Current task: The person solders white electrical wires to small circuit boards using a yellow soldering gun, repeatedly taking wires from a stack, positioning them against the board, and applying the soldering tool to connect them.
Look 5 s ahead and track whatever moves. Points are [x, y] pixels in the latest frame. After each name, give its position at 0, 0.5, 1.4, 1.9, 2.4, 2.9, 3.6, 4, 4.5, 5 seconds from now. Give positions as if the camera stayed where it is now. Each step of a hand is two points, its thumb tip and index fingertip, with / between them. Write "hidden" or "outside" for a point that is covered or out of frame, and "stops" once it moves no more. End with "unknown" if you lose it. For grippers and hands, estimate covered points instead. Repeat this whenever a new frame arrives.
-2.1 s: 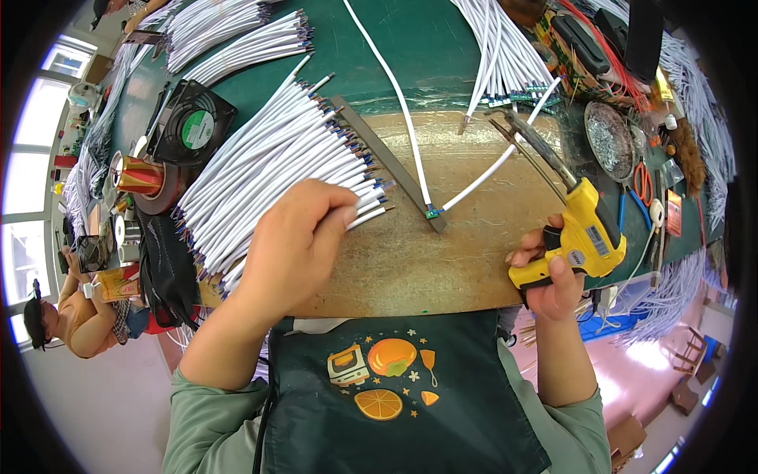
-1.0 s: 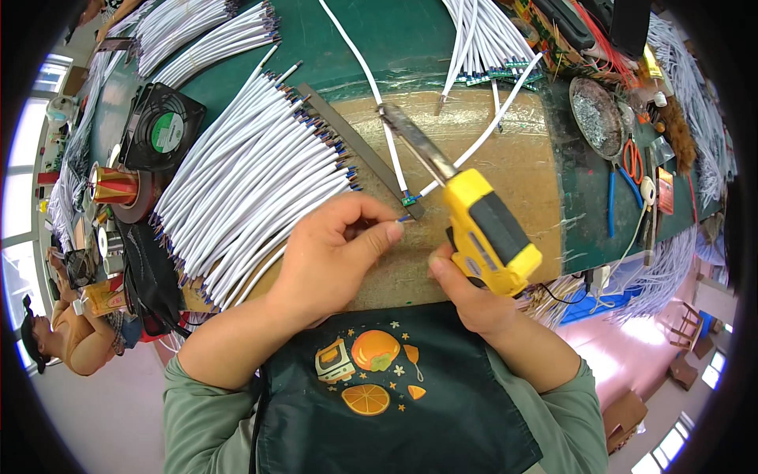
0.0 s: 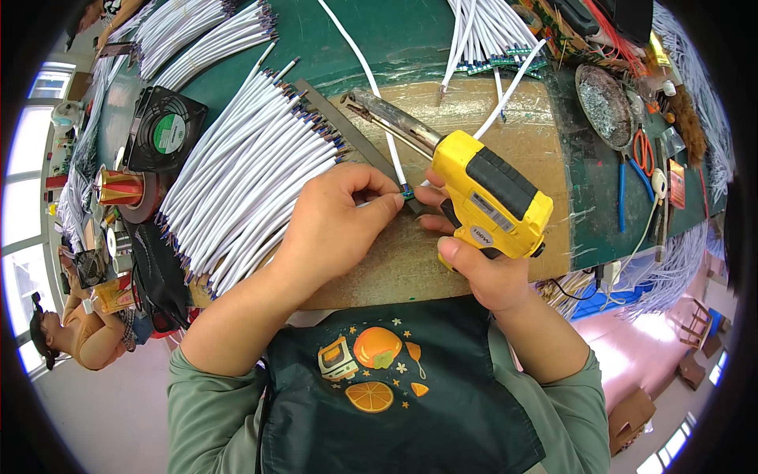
yellow soldering gun: [476, 184] [529, 264] [524, 275] [524, 275] [533, 283] [542, 290] [526, 290] stops
short white wire: [365, 204] [369, 202] [369, 202] [369, 202] [369, 202] [319, 240] stops
left hand: [394, 201]/[389, 198] [395, 204]/[391, 201] [395, 202]/[389, 198] [395, 202]/[389, 198] [395, 203]/[390, 199] [420, 157]/[409, 141] [444, 183]/[425, 171] [444, 181]/[426, 171] unknown
right hand: [445, 248]/[451, 171] [503, 327]/[492, 260] [501, 322]/[493, 284] [501, 318]/[495, 287] unknown

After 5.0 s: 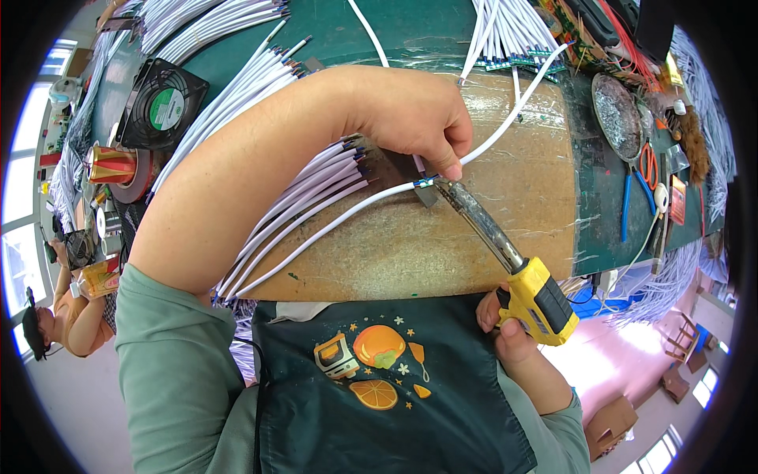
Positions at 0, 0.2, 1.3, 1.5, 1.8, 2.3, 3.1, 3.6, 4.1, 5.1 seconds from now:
yellow soldering gun: [531, 288] [533, 292] [613, 292] [530, 192] [492, 138] [472, 159] [523, 190] [537, 276] [530, 276] [531, 272]
small green circuit board with two white wires: [423, 182] [423, 182] [492, 260] [434, 191] [419, 181] [412, 184] [418, 183] stops
short white wire: [320, 228] [320, 228] [464, 260] [357, 276] [312, 282] [400, 190] [369, 181] stops
right hand: [504, 328]/[501, 287] [505, 334]/[501, 279] [556, 339]/[560, 248] [500, 259]/[498, 184] [474, 202]/[467, 141] [452, 223]/[453, 161] [493, 254]/[491, 176] [518, 333]/[500, 298] [513, 327]/[494, 278] [513, 321]/[500, 296]

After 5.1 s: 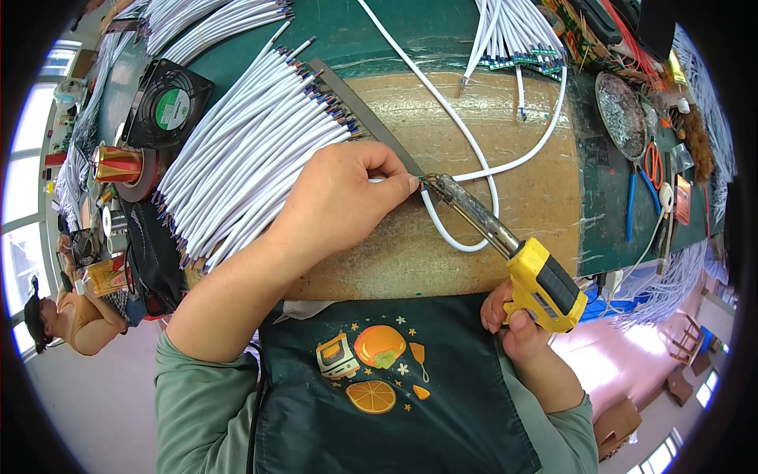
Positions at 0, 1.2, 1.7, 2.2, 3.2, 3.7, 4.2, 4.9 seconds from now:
yellow soldering gun: [535, 273] [619, 238] [627, 238] [627, 226] [619, 233] stops
small green circuit board with two white wires: [424, 180] [438, 219] hidden hidden hidden hidden hidden hidden
short white wire: [375, 179] [409, 224] hidden hidden hidden hidden hidden hidden
long white wire with green circuit board: hidden hidden hidden hidden hidden hidden outside [388, 12]
left hand: [408, 184]/[397, 186] [445, 240]/[429, 218] unknown
right hand: [517, 321]/[504, 296] [608, 275]/[586, 220] [613, 269]/[593, 218] [617, 255]/[595, 206] unknown

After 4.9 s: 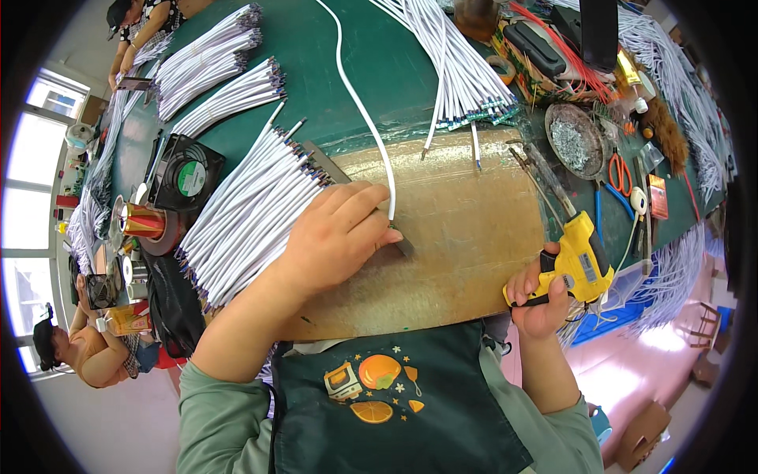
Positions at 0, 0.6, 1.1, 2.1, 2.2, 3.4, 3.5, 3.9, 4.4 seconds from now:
yellow soldering gun: [578, 246] [580, 248] [582, 249] [541, 255] [536, 255] [473, 234] stops
long white wire with green circuit board: [358, 101] [353, 133] [349, 128] [359, 149] [359, 149] [357, 164] [359, 165] [362, 166] [365, 168]
short white wire: hidden hidden hidden [338, 253] [338, 253] [357, 265] [359, 264] [367, 262] [371, 257]
left hand: [392, 236]/[381, 219] [401, 260]/[400, 237] [389, 261]/[399, 244] [317, 224]/[321, 212] [330, 238]/[337, 224] [382, 264]/[380, 254] [386, 259]/[384, 250] [394, 257]/[390, 251] [396, 253]/[392, 250]
right hand: [564, 278]/[545, 243] [565, 280]/[549, 241] [567, 278]/[550, 241] [494, 300]/[506, 250] [479, 300]/[496, 250] [432, 283]/[443, 231] stops

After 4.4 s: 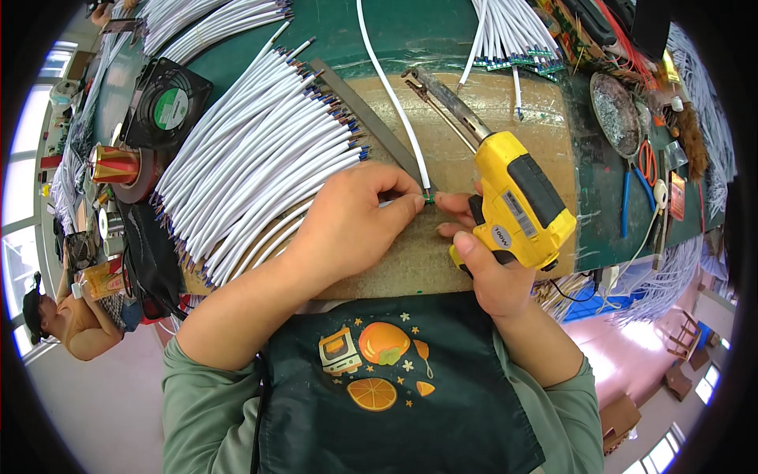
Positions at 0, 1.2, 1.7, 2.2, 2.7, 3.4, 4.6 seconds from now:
yellow soldering gun: [514, 187] [535, 288] [536, 287] [540, 286] [538, 283] [539, 286] [536, 178]
long white wire with green circuit board: [391, 92] [392, 101] [392, 101] [392, 101] [392, 101] [392, 101] [456, 118]
short white wire: [385, 204] [278, 241] [278, 241] [279, 239] [279, 239] [278, 240] [354, 276]
right hand: [459, 238]/[472, 184] [520, 331]/[503, 293] [519, 328]/[504, 298] [528, 331]/[505, 282] [523, 325]/[506, 295] [525, 332]/[503, 280] [505, 242]/[498, 177]

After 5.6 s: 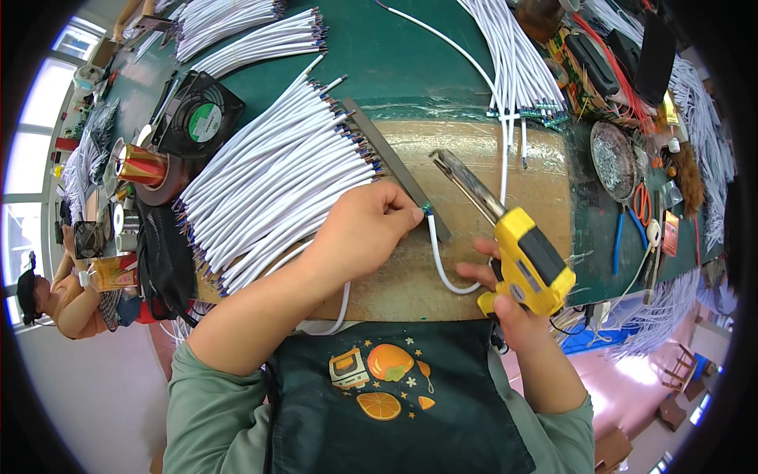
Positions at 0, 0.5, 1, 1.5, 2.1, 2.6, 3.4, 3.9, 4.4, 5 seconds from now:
yellow soldering gun: [523, 249] [519, 273] [541, 281] [500, 186] [503, 180] [494, 189] [551, 246] [533, 277] [534, 276] [541, 277]
long white wire with green circuit board: [503, 190] [513, 184] [515, 179] [508, 127] [506, 132] [512, 145] [514, 182] [513, 195] stops
short white wire: [346, 296] [332, 304] [317, 306] [321, 306] [336, 293] [319, 322] [343, 297] stops
right hand: [494, 302]/[496, 234] [490, 325]/[491, 258] [512, 334]/[507, 256] [482, 241]/[471, 177] [480, 238]/[471, 172] [466, 255]/[462, 180] [528, 304]/[509, 245] [524, 328]/[504, 289] [522, 323]/[503, 294] [531, 325]/[508, 280]

